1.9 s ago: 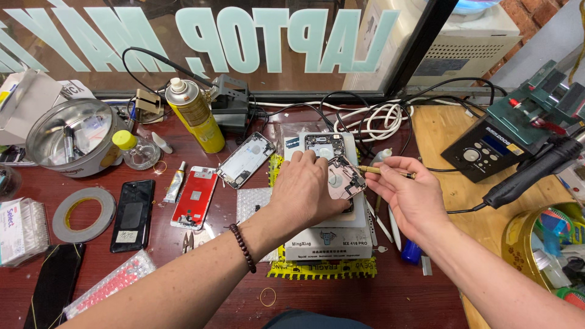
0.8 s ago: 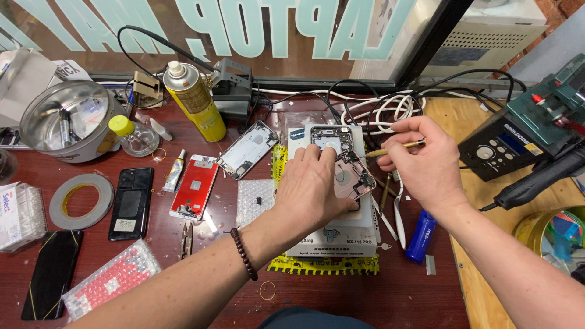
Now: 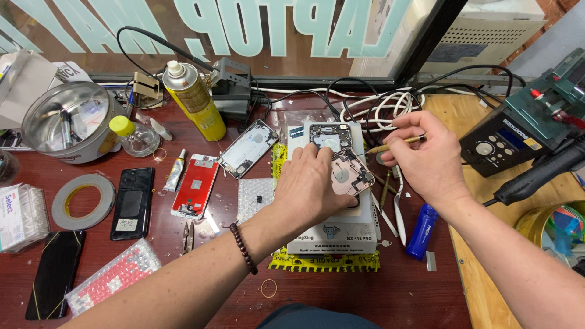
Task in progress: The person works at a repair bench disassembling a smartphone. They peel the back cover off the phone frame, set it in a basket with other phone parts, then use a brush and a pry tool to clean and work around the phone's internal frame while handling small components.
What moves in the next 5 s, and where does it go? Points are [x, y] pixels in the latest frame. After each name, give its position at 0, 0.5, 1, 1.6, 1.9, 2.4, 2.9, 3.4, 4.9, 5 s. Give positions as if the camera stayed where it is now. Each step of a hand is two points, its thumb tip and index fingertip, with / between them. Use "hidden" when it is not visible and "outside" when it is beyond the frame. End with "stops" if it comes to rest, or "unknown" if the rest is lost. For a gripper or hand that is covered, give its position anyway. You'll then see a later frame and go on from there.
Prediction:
gold precision screwdriver: [391, 145] [395, 147] [396, 151] [395, 161] [397, 159] [396, 166] [395, 165] [395, 166] [393, 161] [394, 162]
left hand: [352, 204]/[325, 165] [349, 199]/[323, 168] [358, 191]/[326, 175] [358, 192]/[325, 175] [357, 191]/[323, 180] [352, 205]/[327, 171] stops
right hand: [392, 139]/[395, 124] [394, 142]/[396, 130] [395, 146]/[397, 134] [396, 152]/[394, 154] [399, 151]/[397, 153] [396, 158]/[395, 158] [399, 156]/[397, 157] [398, 159]/[394, 159] [395, 153]/[394, 153] [395, 152]/[394, 152]

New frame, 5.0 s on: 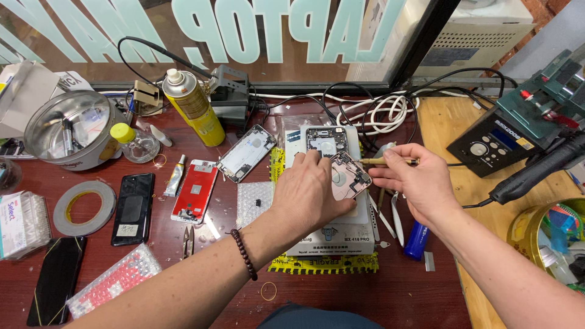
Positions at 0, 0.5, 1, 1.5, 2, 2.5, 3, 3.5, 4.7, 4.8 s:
gold precision screwdriver: [388, 162] [392, 153] [380, 149] [382, 144] [382, 156] [383, 159] [384, 163] [385, 162] [383, 148] [381, 148]
right hand: [389, 152]/[388, 153] [397, 142]/[400, 138] [385, 140]/[388, 133] [387, 140]/[391, 129] [387, 149]/[388, 148] [389, 151]/[388, 152] [392, 155]/[389, 157] [392, 154]/[389, 156] [386, 143]/[389, 140] [384, 142]/[388, 139]

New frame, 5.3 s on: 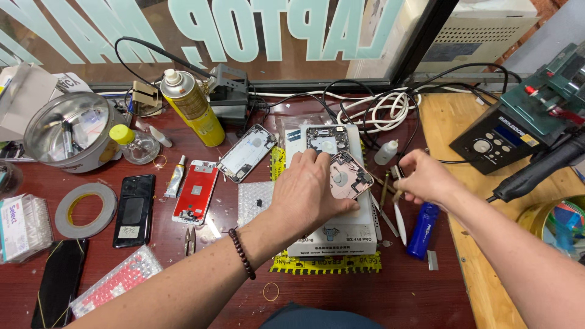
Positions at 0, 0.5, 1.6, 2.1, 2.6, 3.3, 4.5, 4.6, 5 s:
gold precision screwdriver: [399, 190] [413, 197] stops
flat metal pry tool: [387, 219] [387, 219] hidden [378, 200] [389, 216] [409, 151] [398, 144] stops
white toothbrush: [399, 211] [399, 211] [409, 197] [413, 195] [419, 220] stops
left hand: [355, 210]/[325, 170] [361, 199]/[326, 168] [356, 202]/[324, 169] [356, 202]/[324, 169] [357, 204]/[326, 169] [357, 202]/[326, 169] [355, 198]/[334, 155] stops
right hand: [397, 184]/[401, 166] [394, 211]/[389, 209] [393, 211]/[392, 203] [387, 209]/[390, 207] [381, 215]/[386, 210] [397, 155]/[398, 157] [393, 130]/[375, 140] stops

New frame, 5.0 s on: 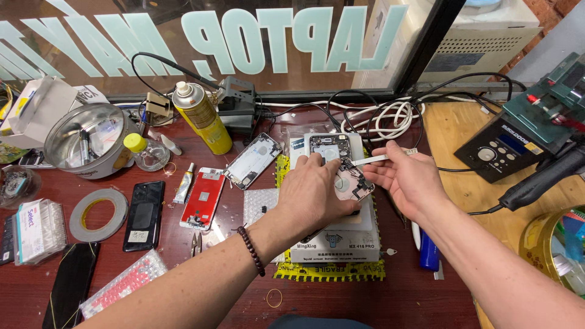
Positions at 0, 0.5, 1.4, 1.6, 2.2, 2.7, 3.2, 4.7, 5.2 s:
flat metal pry tool: [383, 157] [380, 156] [376, 154] [377, 154] [378, 153] [381, 154] [381, 156] [373, 153] [373, 151]
left hand: [356, 208]/[336, 164] [355, 207]/[335, 164] [354, 209]/[329, 167] [355, 208]/[330, 167] [354, 208]/[330, 167] [354, 209]/[330, 169] [355, 209]/[330, 169] [352, 197]/[325, 175] [339, 164]/[337, 160]
right hand: [393, 141]/[377, 153] [389, 141]/[373, 152] [385, 140]/[372, 149] [385, 139]/[370, 150] [385, 139]/[373, 150] [387, 138]/[375, 150] [390, 141]/[376, 152] [352, 165]/[355, 166] [355, 163]/[358, 165]

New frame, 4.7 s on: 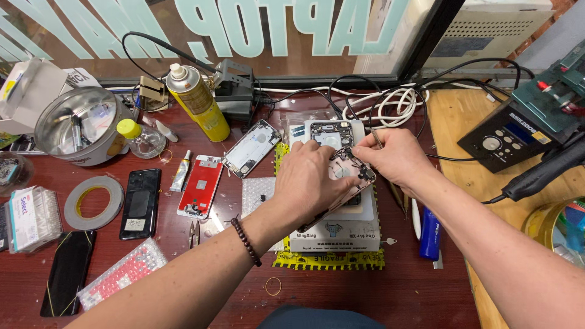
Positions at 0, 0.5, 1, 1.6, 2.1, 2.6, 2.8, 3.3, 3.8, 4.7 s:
flat metal pry tool: [377, 140] [377, 138] [386, 146] [389, 160] [379, 168] [375, 168] stops
left hand: [355, 186]/[327, 163] [341, 152]/[339, 147] [360, 195]/[332, 160] [363, 193]/[333, 169] [363, 194]/[332, 167] [365, 196]/[332, 168] [364, 195]/[332, 166] stops
right hand: [355, 152]/[358, 154] [358, 150]/[361, 153] [411, 126]/[397, 136] [402, 150]/[391, 154] [385, 170]/[384, 173] [374, 174]/[381, 171] [375, 170]/[381, 168] [375, 173]/[380, 170] [371, 174]/[374, 173] [372, 171]/[375, 173]

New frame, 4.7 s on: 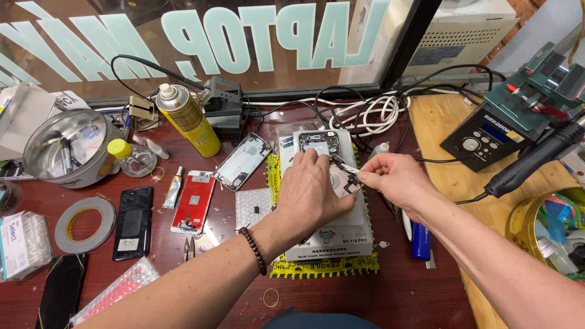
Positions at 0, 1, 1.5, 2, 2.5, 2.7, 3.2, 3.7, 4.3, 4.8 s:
rose-gold phone housing: [335, 186] [329, 197] [336, 185] [334, 181] [339, 182] [339, 181] [337, 182] [336, 183] [338, 178] [340, 169]
flat metal pry tool: [358, 173] [351, 146] [355, 121] [352, 103] [357, 100] [360, 99] [359, 110] [360, 108] [365, 98] [359, 91]
left hand: [349, 198]/[323, 174] [323, 163]/[322, 161] [333, 147]/[333, 148] [335, 140]/[335, 138] [335, 133]/[337, 139] [333, 133]/[335, 140] [333, 135]/[335, 139] [334, 136]/[336, 140] [337, 135]/[337, 138] [334, 113]/[340, 130]
right hand: [359, 176]/[361, 178] [339, 157]/[343, 162] [349, 135]/[350, 138] [347, 121]/[345, 123] [350, 117]/[348, 120] [354, 124]/[350, 118] [352, 131]/[347, 124] [352, 131]/[346, 123] [359, 121]/[352, 117] [355, 113]/[348, 114]

